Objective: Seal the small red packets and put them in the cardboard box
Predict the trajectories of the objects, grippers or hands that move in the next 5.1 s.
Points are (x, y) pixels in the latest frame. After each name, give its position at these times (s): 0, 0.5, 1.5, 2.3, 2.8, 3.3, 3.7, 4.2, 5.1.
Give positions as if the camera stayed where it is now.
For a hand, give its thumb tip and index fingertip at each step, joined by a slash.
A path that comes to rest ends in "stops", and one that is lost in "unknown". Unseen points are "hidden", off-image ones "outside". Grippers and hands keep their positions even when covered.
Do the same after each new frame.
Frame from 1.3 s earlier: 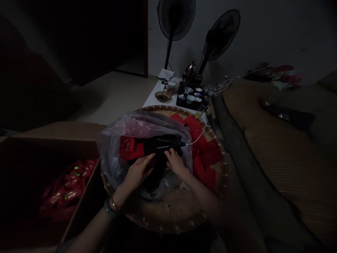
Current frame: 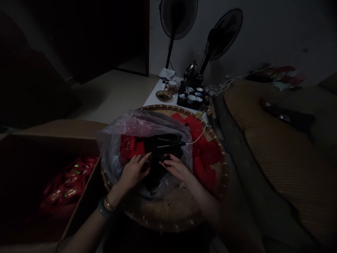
handful of dark tea leaves: (165, 160) (167, 161) (159, 161) (154, 159) (154, 163) (155, 162) (153, 161) (151, 161) hidden
left hand: (148, 167)/(151, 153) (148, 167)/(151, 154) (146, 161)/(149, 156) (145, 161)/(145, 153) (145, 161)/(144, 153) (146, 162)/(147, 151) (146, 163)/(147, 151) (146, 162)/(147, 151) (143, 163)/(148, 159)
right hand: (164, 162)/(165, 156) (168, 153)/(166, 158) (162, 157)/(156, 155) (153, 165)/(150, 156) (155, 169)/(149, 161) (156, 165)/(149, 162) (154, 166)/(148, 159) (154, 165)/(146, 160) (162, 169)/(156, 163)

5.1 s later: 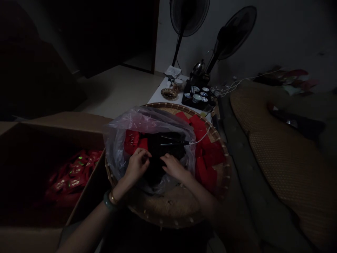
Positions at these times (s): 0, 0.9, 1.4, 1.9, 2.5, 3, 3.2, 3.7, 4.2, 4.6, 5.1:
small red packet: hidden hidden hidden hidden hidden (150, 160) (154, 165) (162, 166) (156, 169) (154, 169) (160, 170)
left hand: (147, 159)/(151, 156) (146, 158)/(151, 155) (144, 159)/(149, 158) (146, 158)/(152, 155) (146, 159)/(153, 154) (147, 160)/(149, 149) (153, 170)/(155, 157) (156, 173)/(160, 167) (158, 171)/(164, 166) (157, 174)/(166, 165) (155, 173)/(163, 168)
right hand: (164, 166)/(159, 160) (165, 164)/(164, 163) (161, 166)/(158, 163) (165, 162)/(163, 160) (156, 159)/(153, 156) (157, 164)/(154, 164) (162, 163)/(160, 162) (164, 160)/(166, 164) (165, 181)/(161, 175) (169, 178)/(163, 177) (168, 169)/(165, 171)

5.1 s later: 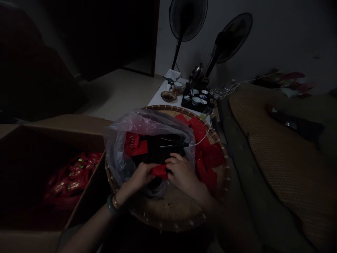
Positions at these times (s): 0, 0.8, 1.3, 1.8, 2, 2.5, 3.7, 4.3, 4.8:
small red packet: (160, 171) (156, 169) (154, 171) (153, 169) (154, 169) (159, 172) (162, 166) (160, 164) (160, 167)
left hand: (154, 175)/(162, 170) (161, 175)/(163, 171) (158, 176)/(165, 167) (162, 175)/(164, 167) (162, 174)/(163, 172) (162, 180)/(160, 180) (165, 181)/(164, 173) (166, 173)/(164, 166) (165, 174)/(166, 169)
right hand: (168, 171)/(164, 173) (170, 165)/(169, 166) (167, 173)/(163, 166) (168, 169)/(164, 170) (164, 170)/(158, 164) (165, 172)/(165, 170) (160, 151)/(167, 158) (174, 147)/(171, 155) (167, 165)/(166, 161)

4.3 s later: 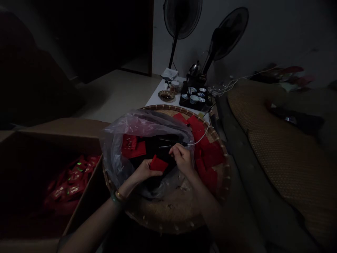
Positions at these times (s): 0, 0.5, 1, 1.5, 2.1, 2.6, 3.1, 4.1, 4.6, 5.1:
small red packet: (158, 165) (158, 168) (158, 172) (156, 165) (159, 169) (158, 171) (158, 171) (155, 162) (165, 159) (167, 159)
left hand: (164, 174)/(163, 167) (164, 176)/(164, 171) (165, 183)/(163, 178) (165, 174)/(161, 170) (161, 160)/(160, 161) (162, 160)/(161, 162) (167, 169)/(163, 168) (162, 159)/(160, 157) (173, 153)/(169, 152) (174, 153)/(170, 152)
right hand: (172, 148)/(169, 156) (165, 166)/(165, 163) (162, 171)/(167, 170) (164, 159)/(163, 152) (161, 160)/(162, 159) (159, 159)/(160, 158) (155, 162)/(158, 159) (169, 146)/(166, 134) (168, 148)/(165, 142) (168, 148)/(165, 144)

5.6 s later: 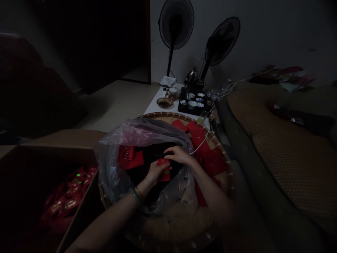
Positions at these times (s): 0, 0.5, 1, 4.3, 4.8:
left hand: (171, 163)/(168, 162) (171, 164)/(168, 163) (168, 162)/(165, 160) (161, 167)/(164, 168) unknown
right hand: (165, 157)/(163, 154) (166, 158)/(164, 153) (164, 155)/(162, 147) (141, 164)/(137, 155) (140, 164)/(137, 158)

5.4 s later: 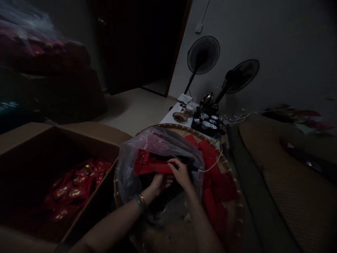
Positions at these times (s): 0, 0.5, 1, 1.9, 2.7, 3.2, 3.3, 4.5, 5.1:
small red packet: (163, 168) (176, 181) (175, 180) (175, 173) (169, 185) (162, 180) stops
left hand: (168, 171)/(171, 173) (178, 178)/(181, 177) (179, 178)/(180, 177) (174, 172)/(174, 170) (166, 190)/(170, 176) (163, 184)/(164, 174) stops
right hand: (169, 165)/(166, 163) (179, 172)/(180, 164) (182, 171)/(179, 169) (181, 175)/(180, 172) (169, 177)/(161, 182) (174, 190)/(173, 174) (173, 193)/(171, 174) (181, 172)/(178, 171) (180, 175)/(178, 174)

